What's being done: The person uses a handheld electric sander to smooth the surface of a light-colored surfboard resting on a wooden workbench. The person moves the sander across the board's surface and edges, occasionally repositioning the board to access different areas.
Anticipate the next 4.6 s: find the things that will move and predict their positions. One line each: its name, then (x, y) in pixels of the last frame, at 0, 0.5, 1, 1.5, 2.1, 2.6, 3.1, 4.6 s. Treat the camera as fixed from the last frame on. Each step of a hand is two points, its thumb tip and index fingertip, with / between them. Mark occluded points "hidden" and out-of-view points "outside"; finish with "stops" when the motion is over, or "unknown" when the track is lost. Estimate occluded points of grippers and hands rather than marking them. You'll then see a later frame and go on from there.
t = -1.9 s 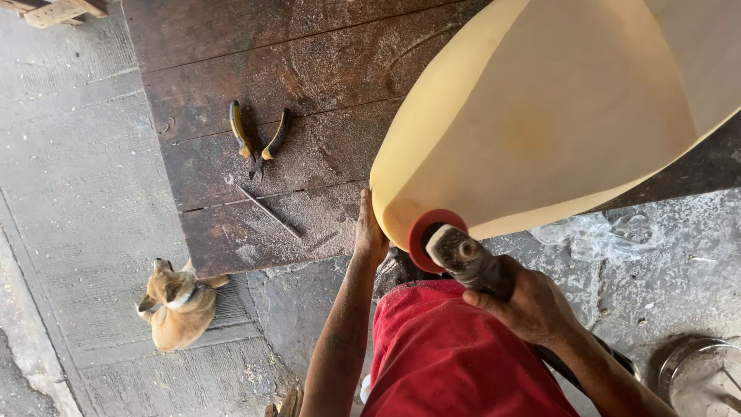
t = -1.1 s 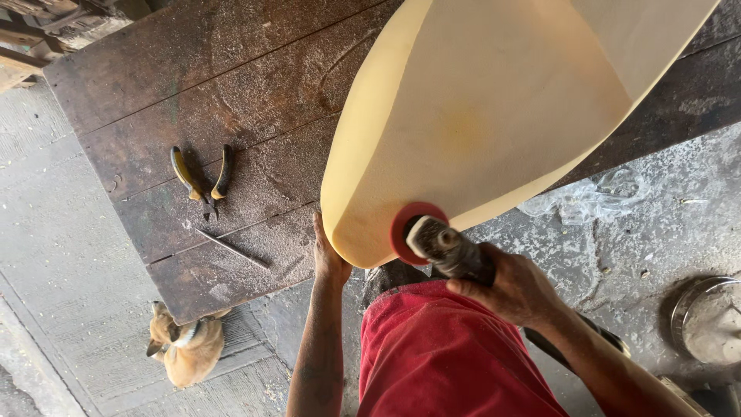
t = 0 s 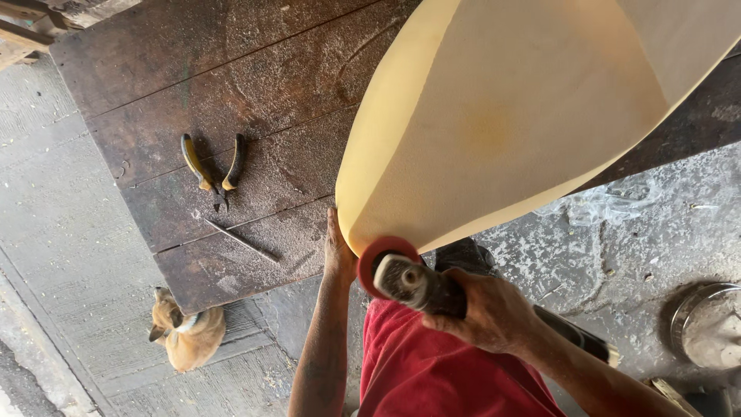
cordless sander with red disc: (424, 288) (472, 261) (436, 272) (428, 285) (480, 226) (397, 296) (489, 217) (394, 274)
left hand: (327, 211)/(350, 207) (329, 211)/(351, 204) (330, 212)/(352, 200) (329, 210)/(349, 201) (332, 212)/(353, 202) (379, 238)/(338, 205) (332, 212)/(353, 204) (335, 217)/(354, 219)
right hand: (428, 320)/(444, 291) (476, 296)/(488, 271) (440, 307)/(453, 277) (433, 315)/(445, 283) (474, 264)/(492, 246) (402, 325)/(418, 289) (475, 254)/(494, 237) (393, 306)/(408, 269)

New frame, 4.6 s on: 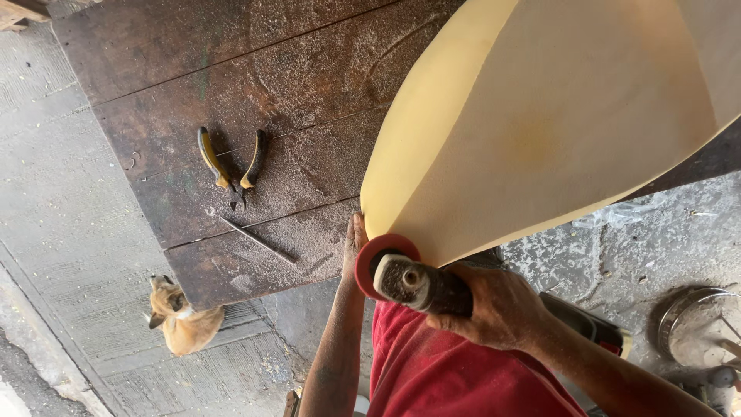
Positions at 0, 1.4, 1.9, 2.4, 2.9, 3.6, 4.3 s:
cordless sander with red disc: (426, 287) (478, 255) (571, 203) (662, 145) (526, 240) (623, 167) (612, 152)
pale yellow foam board: (572, 102) (573, 114) (567, 101) (558, 96) (569, 90) stops
left hand: (355, 218)/(371, 218) (351, 220)/(373, 222) (353, 225)/(359, 223) (330, 225)/(354, 215) (338, 227)/(361, 212) (335, 225)/(356, 214) (336, 226)/(356, 216)
right hand: (427, 322)/(439, 282) (473, 290)/(490, 255) (566, 234)/(582, 215) (655, 182)/(669, 161) (541, 266)/(544, 237) (618, 203)/(632, 184) (616, 183)/(628, 169)

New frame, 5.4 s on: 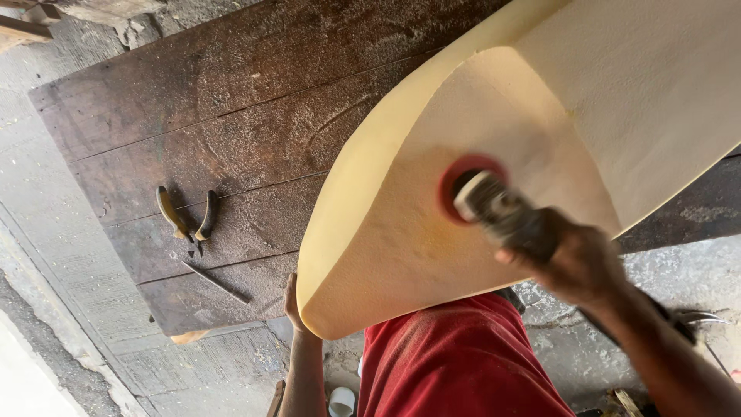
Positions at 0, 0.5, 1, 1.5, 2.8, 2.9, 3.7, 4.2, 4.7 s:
cordless sander with red disc: (509, 218) (434, 274) (447, 253) (422, 266) (419, 248) (426, 240) (505, 131) (413, 279) (491, 211)
pale yellow foam board: (523, 151) (528, 155) stops
right hand: (505, 254)/(526, 231) (437, 304)/(454, 275) (449, 285)/(468, 259) (422, 298)/(441, 265) (422, 279)/(443, 244) (425, 272)/(447, 236) (484, 175)/(518, 159) (416, 305)/(433, 273) (480, 246)/(504, 226)

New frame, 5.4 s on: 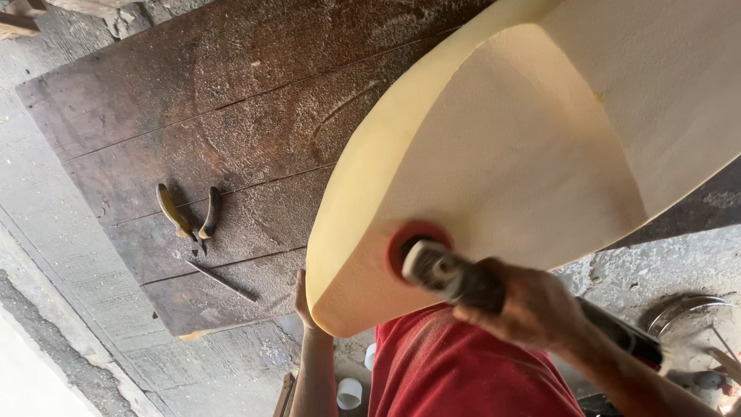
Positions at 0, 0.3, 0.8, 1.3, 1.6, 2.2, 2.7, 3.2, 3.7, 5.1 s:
cordless sander with red disc: (459, 279) (532, 231) (537, 225) (521, 263) (481, 297) (568, 238) (535, 261) (557, 250) (565, 239) (513, 260)
pale yellow foam board: (542, 139) (532, 138) (524, 148) (520, 149) (540, 152) (549, 158) (547, 158) (543, 155) (548, 155) (555, 149)
left hand: (299, 271)/(315, 277) (296, 267)/(317, 258) (290, 277)/(314, 263) (297, 267)/(286, 252) (385, 176)/(359, 145) (446, 139)/(428, 91) (445, 140)/(427, 93) (443, 139)/(423, 90) (441, 139)/(427, 95) (434, 128)/(428, 97)
right hand: (462, 311)/(475, 279) (516, 270)/(540, 244) (530, 262)/(552, 235) (522, 300)/(538, 269) (483, 328)/(498, 294) (558, 277)/(580, 256) (532, 294)/(547, 265) (561, 285)/(574, 258) (560, 273)/(579, 246) (514, 290)/(527, 259)

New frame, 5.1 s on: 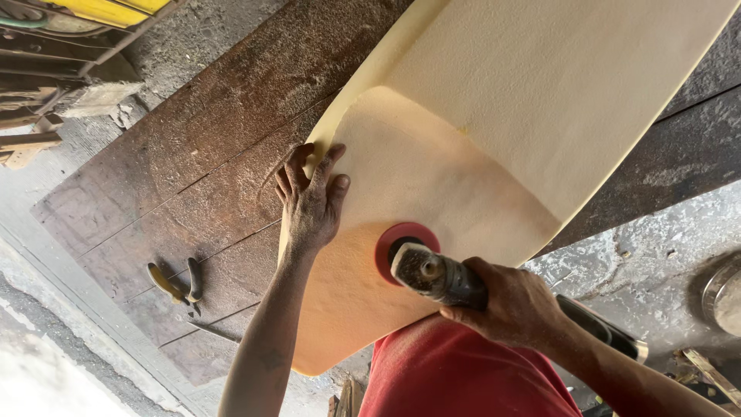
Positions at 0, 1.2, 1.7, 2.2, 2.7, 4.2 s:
cordless sander with red disc: (445, 280) (461, 241) (482, 234) (491, 232) (495, 245) (473, 302)
left hand: (343, 177)/(339, 148) (332, 169)/(335, 144) (333, 169)/(335, 144) (332, 170)/(333, 143) (333, 169)/(333, 143) (331, 171)/(325, 140)
right hand: (444, 311)/(461, 275) (461, 277)/(480, 242) (474, 274)/(494, 236) (483, 274)/(505, 242) (491, 282)/(509, 248) (480, 331)/(493, 295)

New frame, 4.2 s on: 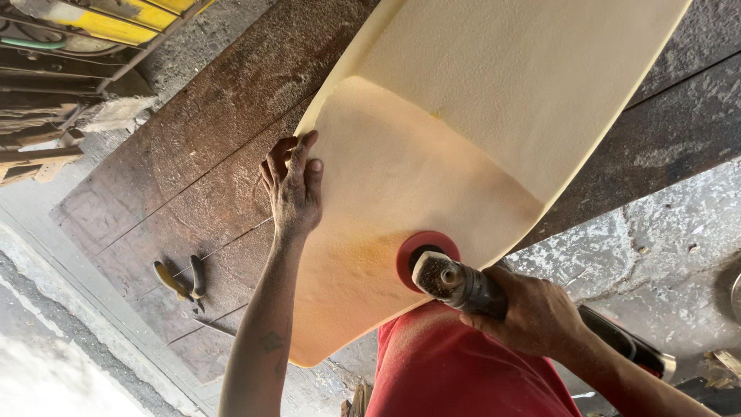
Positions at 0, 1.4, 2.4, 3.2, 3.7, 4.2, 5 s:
cordless sander with red disc: (461, 287) (512, 263) (526, 286) (408, 348) (330, 404) (379, 354) (387, 334)
pale yellow foam board: (442, 160) (443, 161) (439, 171) (419, 191) (407, 214) (396, 223) (405, 199)
left hand: (315, 161)/(311, 133) (312, 160)/(304, 129) (315, 157)/(307, 124) (320, 146)/(312, 115) (332, 180)/(309, 136) (276, 263)/(262, 230) (296, 310)/(321, 289)
right hand: (468, 315)/(482, 280) (499, 304)/(517, 276) (506, 319)/(535, 305) (400, 378)/(423, 347) outside/(354, 395) (374, 391)/(396, 351) (382, 371)/(403, 341)

